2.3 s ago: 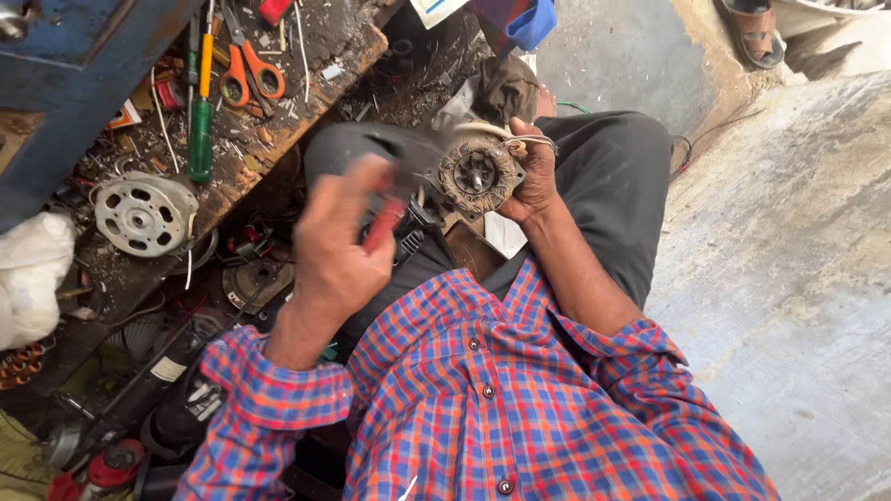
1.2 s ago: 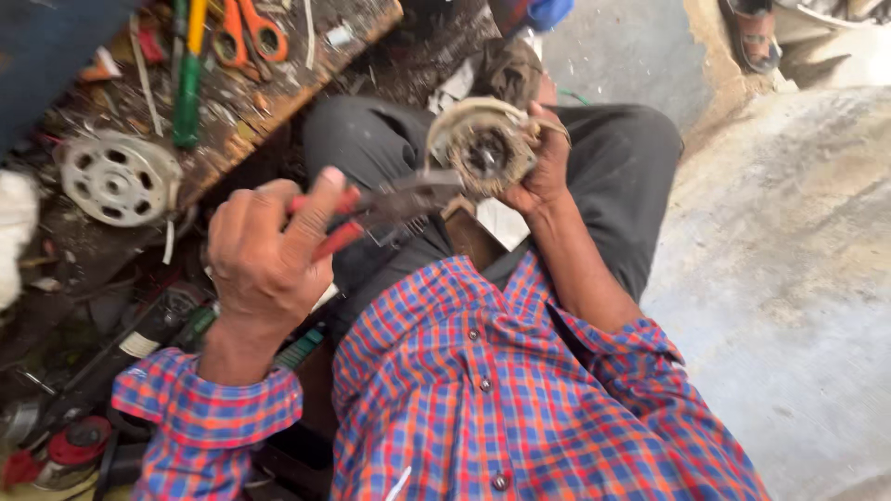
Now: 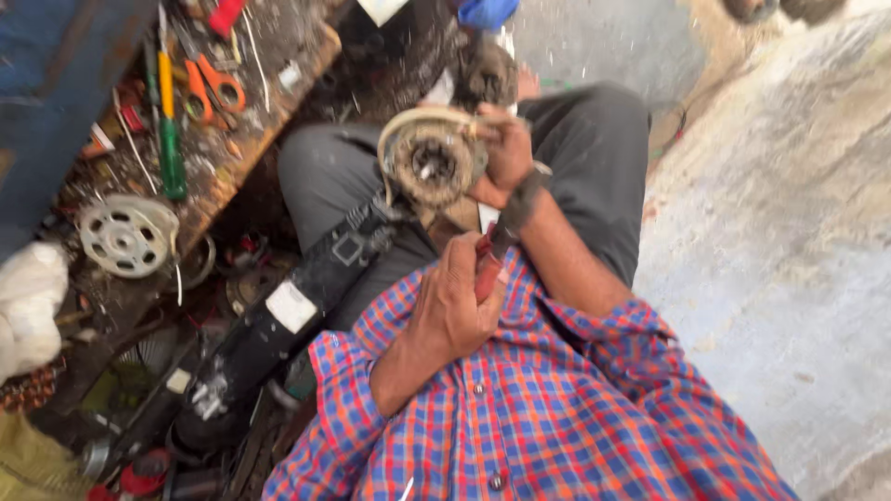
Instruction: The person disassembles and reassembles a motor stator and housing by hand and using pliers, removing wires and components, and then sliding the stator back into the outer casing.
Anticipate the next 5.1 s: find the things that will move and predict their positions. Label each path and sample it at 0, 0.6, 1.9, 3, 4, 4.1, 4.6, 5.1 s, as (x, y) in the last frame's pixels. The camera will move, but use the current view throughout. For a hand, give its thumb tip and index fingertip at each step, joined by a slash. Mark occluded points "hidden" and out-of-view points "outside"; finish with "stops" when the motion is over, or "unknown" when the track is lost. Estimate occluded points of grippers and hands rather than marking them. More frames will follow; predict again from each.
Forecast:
red-handled pliers: (501, 239) (278, 136) (283, 64) stops
motor stator in housing: (432, 161) (447, 155) (457, 152) (452, 169) (457, 164) stops
metal rotor with shaft: (430, 166) (448, 160) hidden (454, 177) (458, 163) stops
black fan stand column with label: (299, 296) (339, 266) (321, 274) (297, 288) (323, 261) (323, 261) (325, 256) (319, 262)
left hand: (494, 269)/(474, 245) (316, 196)/(265, 166) (442, 179)/(440, 175) (437, 188)/(412, 166) (471, 177)/(452, 163) stops
right hand: (481, 104)/(422, 108) (489, 108)/(433, 108) (496, 106)/(441, 110) stops

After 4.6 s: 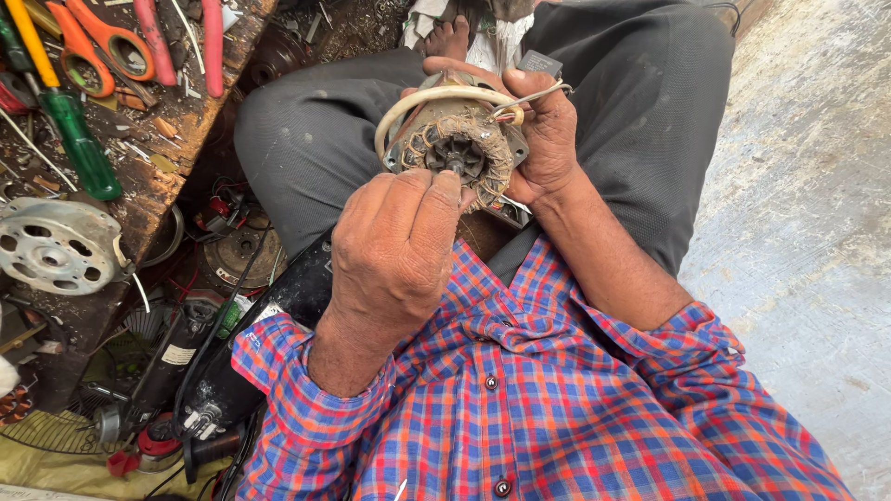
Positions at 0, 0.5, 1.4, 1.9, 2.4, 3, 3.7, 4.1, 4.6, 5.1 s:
red-handled pliers: (184, 33) (184, 33) (184, 33) (184, 33) (184, 33) (184, 33) (184, 33) outside outside outside
motor stator in housing: (457, 147) (452, 145) (455, 154) (466, 158) (470, 133) (457, 137) (461, 141) (472, 142) (491, 142) (493, 132)
metal rotor with shaft: (455, 160) (452, 157) hidden hidden hidden (457, 142) (460, 149) (476, 149) (494, 147) (497, 139)
black fan stand column with label: (292, 292) (286, 299) (312, 277) hidden hidden hidden (346, 240) (347, 259) (382, 248) (373, 262)
left hand: (472, 200)/(455, 173) (466, 200)/(448, 176) (441, 222)/(434, 233) (460, 210)/(458, 197) (463, 209)/(409, 138) outside outside (208, 48)/outside outside outside
right hand: (521, 69)/(427, 63) (513, 72)/(423, 68) (513, 75)/(440, 74) (505, 92)/(442, 76) (511, 61)/(451, 56) (505, 77)/(444, 62) (517, 69)/(446, 52) (525, 74)/(452, 68) (540, 65)/(469, 60) (541, 54)/(471, 55)

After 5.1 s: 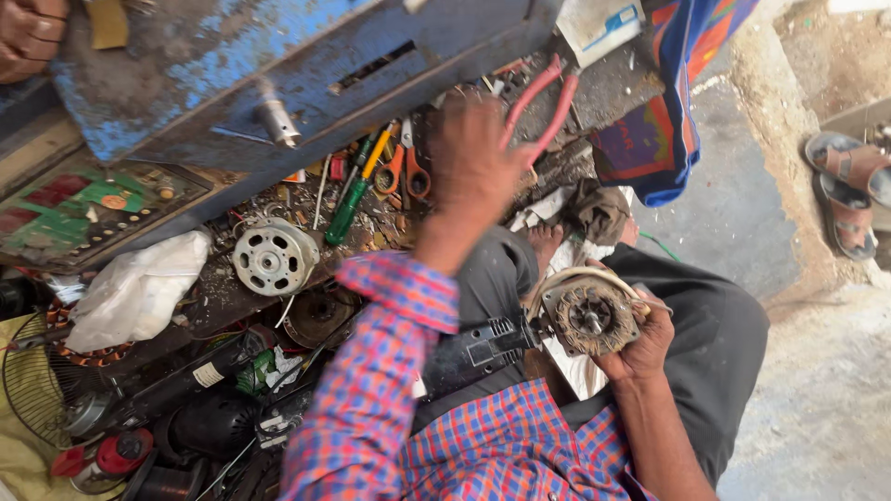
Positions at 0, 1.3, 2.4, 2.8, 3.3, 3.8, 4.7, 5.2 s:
black fan stand column with label: (459, 359) (433, 371) (427, 368) (427, 359) (480, 321) (402, 329) (430, 374) (438, 373)
left hand: (536, 152)/(495, 98) (414, 131)/(414, 114) (401, 139)/(402, 123) (394, 137)/(397, 137) (494, 275)/(502, 267) (541, 303)/(548, 291) (573, 336)/(575, 326) (571, 347)/(576, 338)
right hand: (641, 286)/(592, 265) (643, 292)/(595, 269) (636, 297)/(589, 269) (636, 296)/(590, 267) (644, 293)/(608, 269) (641, 280)/(600, 258) (615, 357)/(624, 324) (610, 330)/(621, 320)

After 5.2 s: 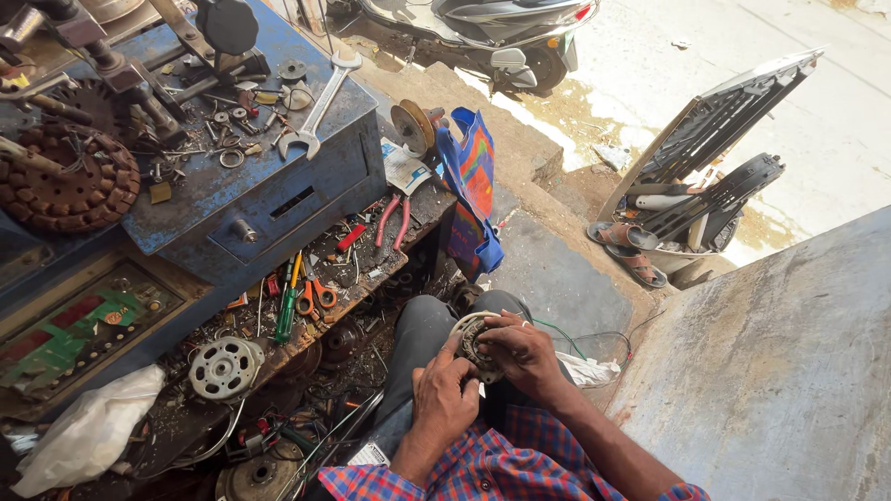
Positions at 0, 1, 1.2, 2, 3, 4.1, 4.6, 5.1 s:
metal rotor with shaft: hidden hidden hidden (483, 336) (419, 310) (503, 345) (501, 351) (509, 348)
black fan stand column with label: (379, 445) (390, 441) (384, 432) hidden (417, 418) (419, 422) (409, 440) (414, 436)
left hand: (472, 383)/(474, 376) (488, 389)/(487, 378) (478, 373)/(479, 361) (481, 341)/(486, 327) (369, 312)/(380, 312) (485, 261)/(485, 254) (498, 271)/(501, 268) (502, 275)/(504, 265)
right hand: (483, 349)/(483, 337) (481, 346)/(480, 333) (482, 348)/(481, 335) (481, 359)/(487, 308) (459, 367)/(469, 316) (494, 361)/(469, 325) (491, 369)/(468, 327) (496, 373)/(475, 331)

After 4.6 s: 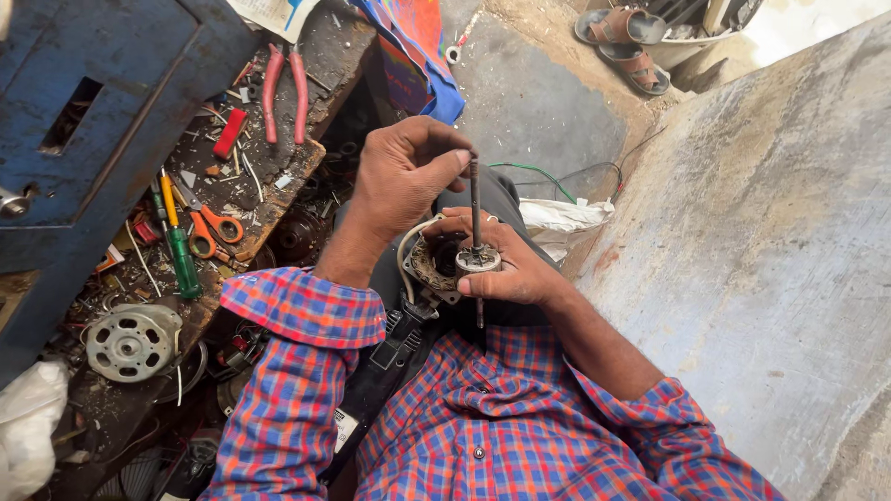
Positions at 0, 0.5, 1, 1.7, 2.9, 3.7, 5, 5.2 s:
motor stator in housing: (437, 260) (447, 259) (449, 257) (452, 271) (437, 229) (449, 251) (428, 219) (427, 218)
white and blue grease pouch: (276, 14) hidden hidden hidden outside (394, 257) (393, 223) (395, 216)
black fan stand column with label: (369, 390) (375, 382) (375, 379) (378, 373) (353, 328) (329, 365) (375, 331) (359, 345)
left hand: (465, 153)/(469, 146) (470, 161)/(473, 142) (466, 191)/(481, 168) (483, 251)/(500, 191) (322, 11)/outside (462, 347)/(450, 343) (366, 22)/(368, 19) (360, 29)/(359, 17)
right hand: (464, 291)/(433, 231) (471, 293)/(443, 233) (472, 297)/(442, 232) (477, 289)/(450, 226) (464, 269)/(474, 266) (469, 287)/(442, 256) (464, 298)/(459, 274) (464, 295)/(457, 270)

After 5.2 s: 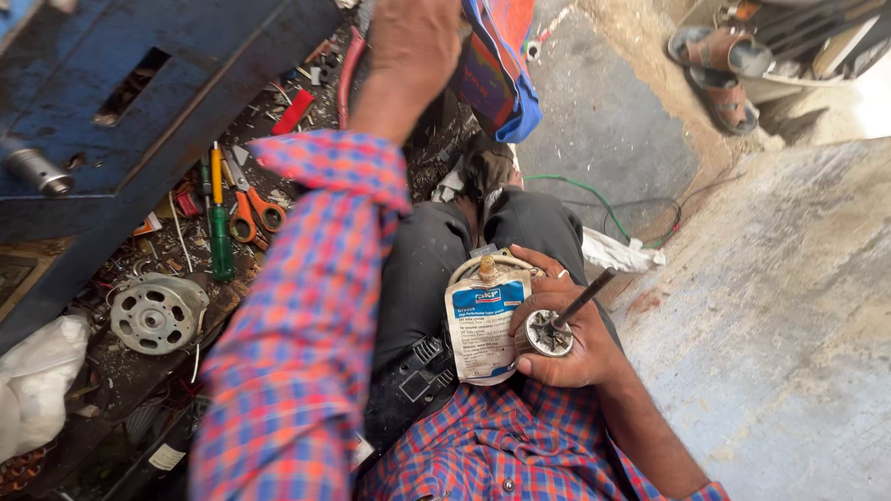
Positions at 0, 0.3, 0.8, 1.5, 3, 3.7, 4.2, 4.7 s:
motor stator in housing: (490, 266) (497, 262) (510, 261) (543, 261) (508, 244) (529, 262) (523, 264) (537, 264)
metal rotor with shaft: (550, 333) (555, 328) (569, 332) hidden (568, 296) (563, 318) stops
white and blue grease pouch: (486, 324) (492, 317) (505, 316) (566, 274) (508, 298) (516, 310) stops
white tape roll: hidden (303, 43) (317, 101) stops
black fan stand column with label: (401, 401) (383, 403) (395, 395) hidden (416, 349) (435, 345) (435, 349) (448, 359)
left hand: (439, 17)/(441, 3) (331, 76)/(328, 71) (274, 145)/(283, 137) (452, 162)/(455, 158) (418, 212)/(420, 205) (504, 256)/(519, 238) (493, 248)/(513, 241) (518, 283)/(533, 271)
right hand: (522, 367)/(514, 328) (525, 363)/(518, 328) (548, 360)/(534, 328) (549, 271)/(542, 266) (541, 318)/(544, 313) (543, 346)/(545, 311) (543, 347)/(538, 313) (544, 343)/(546, 308)

